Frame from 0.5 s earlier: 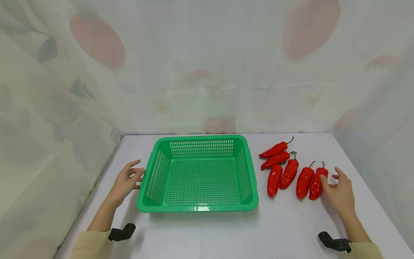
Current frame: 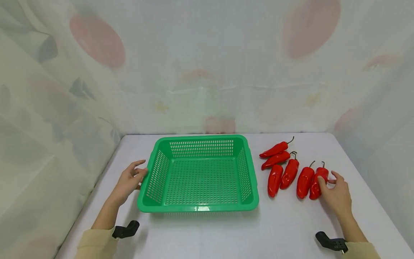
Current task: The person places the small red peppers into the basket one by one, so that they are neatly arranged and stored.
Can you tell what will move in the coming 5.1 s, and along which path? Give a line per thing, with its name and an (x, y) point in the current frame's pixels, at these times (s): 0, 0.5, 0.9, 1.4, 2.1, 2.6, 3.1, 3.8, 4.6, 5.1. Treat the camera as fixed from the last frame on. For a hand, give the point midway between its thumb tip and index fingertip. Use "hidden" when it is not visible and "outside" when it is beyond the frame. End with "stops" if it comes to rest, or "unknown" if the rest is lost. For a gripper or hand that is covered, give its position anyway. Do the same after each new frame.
small red pepper: (318, 183) (318, 183) (318, 183) (319, 184) (322, 178) (313, 170) (302, 164) (284, 152) (259, 142) (240, 145)
right hand: (325, 177) (323, 178) (321, 177) (320, 178) (324, 173) (315, 164) (302, 156) (284, 143) (258, 133) (239, 135)

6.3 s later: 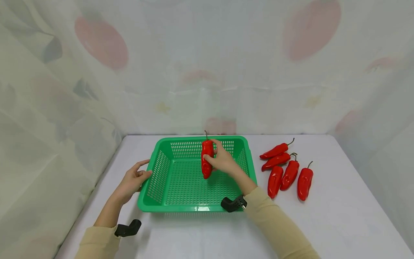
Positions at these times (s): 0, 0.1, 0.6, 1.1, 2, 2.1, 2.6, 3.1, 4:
small red pepper: (207, 159) (205, 160) (197, 166) (189, 170) (180, 178) (180, 179) (177, 184) (173, 187) (168, 187)
right hand: (202, 148) (200, 149) (192, 155) (184, 161) (175, 169) (174, 171) (173, 175) (169, 179) (168, 178)

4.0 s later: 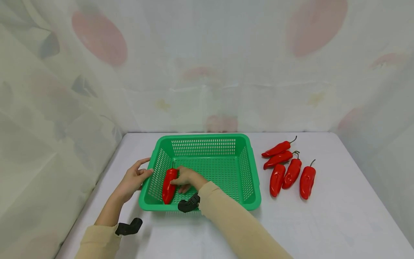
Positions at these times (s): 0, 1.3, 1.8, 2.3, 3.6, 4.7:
right hand: (169, 177) (166, 166) (164, 162) (170, 160) (218, 154) (283, 163)

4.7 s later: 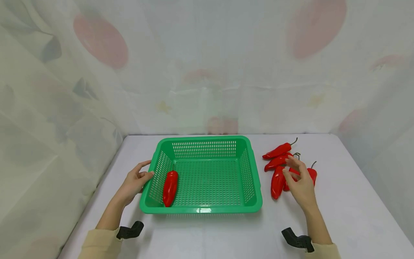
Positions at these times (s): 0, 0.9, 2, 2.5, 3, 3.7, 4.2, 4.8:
small red pepper: (309, 182) (309, 182) (308, 184) (307, 183) (306, 184) (308, 183) (307, 178) (297, 169)
right hand: (284, 165) (315, 168) (311, 178) (309, 178) (307, 177) (310, 176) (308, 169) (299, 159)

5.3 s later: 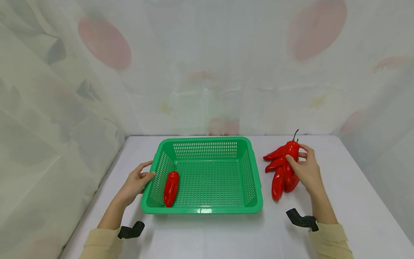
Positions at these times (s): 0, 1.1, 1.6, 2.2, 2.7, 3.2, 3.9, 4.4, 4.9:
small red pepper: (290, 161) (263, 149) (250, 149) (234, 153) (222, 156) (210, 161) (199, 163) (195, 168) (193, 170)
right hand: (292, 150) (261, 137) (247, 138) (229, 141) (217, 145) (206, 149) (193, 153) (190, 157) (188, 160)

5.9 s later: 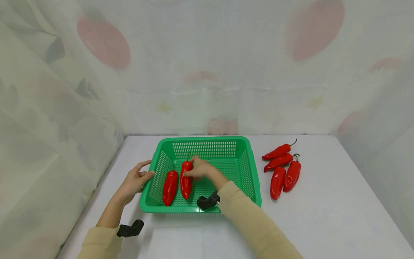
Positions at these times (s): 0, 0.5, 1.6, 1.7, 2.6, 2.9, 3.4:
small red pepper: (186, 180) (184, 184) (183, 188) stops
right hand: (182, 170) (181, 175) (180, 180) (180, 180) (179, 176) (181, 173) (181, 166)

